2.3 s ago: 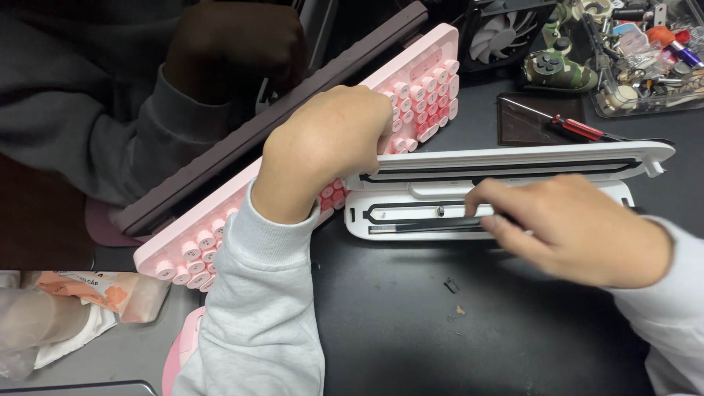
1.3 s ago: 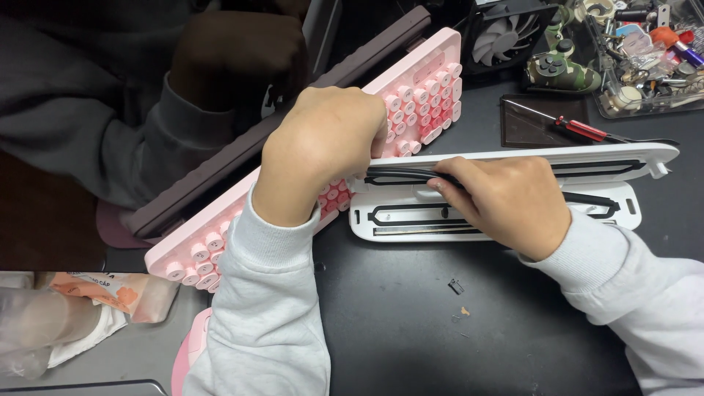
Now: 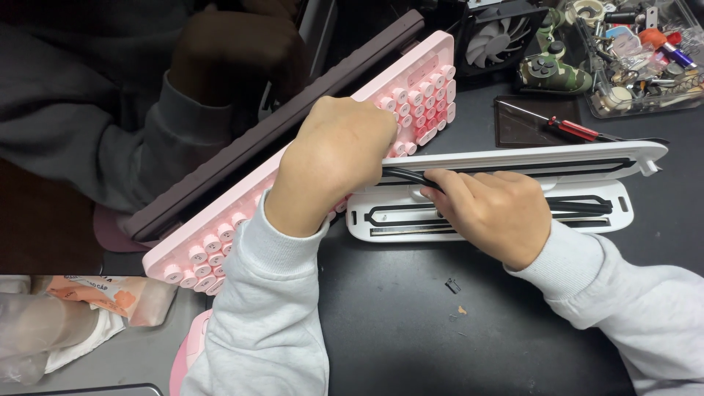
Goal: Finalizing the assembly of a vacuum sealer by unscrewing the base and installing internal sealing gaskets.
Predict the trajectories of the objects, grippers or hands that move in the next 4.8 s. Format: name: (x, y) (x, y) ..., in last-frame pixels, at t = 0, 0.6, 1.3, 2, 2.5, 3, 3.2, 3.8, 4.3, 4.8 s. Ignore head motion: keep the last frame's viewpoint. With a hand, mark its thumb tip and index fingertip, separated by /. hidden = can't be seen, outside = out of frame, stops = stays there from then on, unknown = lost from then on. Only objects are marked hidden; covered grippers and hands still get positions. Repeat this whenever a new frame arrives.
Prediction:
black sealing gasket strip: (486, 190) (493, 184) (494, 182) (496, 183) (494, 183) (499, 176) (499, 178) (501, 172) stops
left hand: (365, 162)/(373, 153) (374, 168)/(387, 165) (347, 162)/(368, 152) (402, 173)/(402, 169) (429, 171)/(431, 169) (442, 172)/(437, 172) (439, 172)/(435, 175) (456, 173)/(445, 169) (461, 174)/(453, 165) (465, 171)/(446, 171)
right hand: (437, 185)/(434, 174) (448, 177)/(451, 167) (450, 177)/(459, 169) (454, 172)/(473, 171) (454, 169)/(478, 172) (457, 164)/(494, 172) (464, 171)/(492, 172) (466, 162)/(514, 170) (490, 167)/(511, 169) (487, 165)/(527, 174)

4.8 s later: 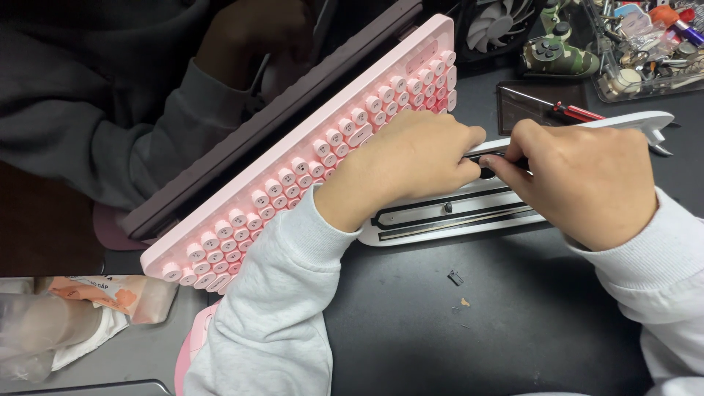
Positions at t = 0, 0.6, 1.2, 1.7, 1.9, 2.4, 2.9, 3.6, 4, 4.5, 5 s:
left hand: (469, 162)/(448, 163) (473, 154)/(459, 154) (483, 156)/(470, 152) (489, 157)/(471, 153) (488, 157)/(471, 152) (488, 156)/(471, 152) (488, 155)/(470, 151) (488, 156)/(471, 151) (487, 157)/(470, 153) (485, 157)/(469, 153) (481, 158)/(467, 154)
right hand: (491, 156)/(533, 164) (506, 144)/(532, 139) (524, 153)/(545, 145) (523, 147)/(564, 136) (532, 149)/(558, 136) (544, 137)/(582, 120) (558, 149)/(588, 132) (571, 146)/(609, 136) (568, 140)/(608, 134) (578, 135)/(618, 135) (586, 140)/(635, 139)

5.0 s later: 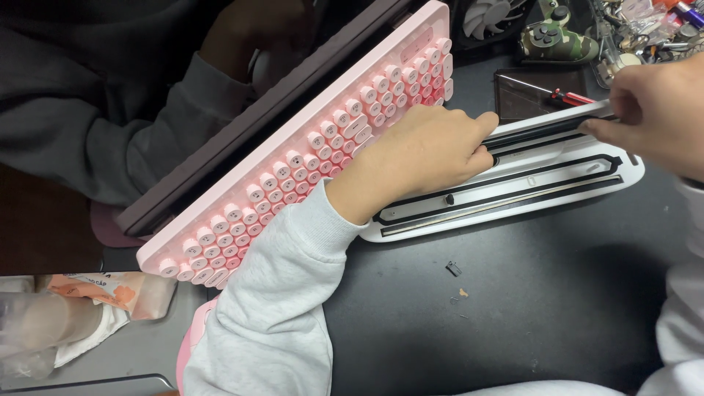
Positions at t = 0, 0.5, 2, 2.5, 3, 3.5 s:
left hand: (478, 148)/(464, 144) (482, 150)/(468, 145) (483, 151)/(468, 150) (482, 148)/(467, 147) (460, 170)/(417, 169) (464, 168)/(419, 169)
right hand: (584, 127)/(634, 125) (605, 133)/(651, 114) (634, 126)/(617, 93) (633, 115)/(617, 94) (616, 128)/(590, 106) (572, 130)/(574, 115)

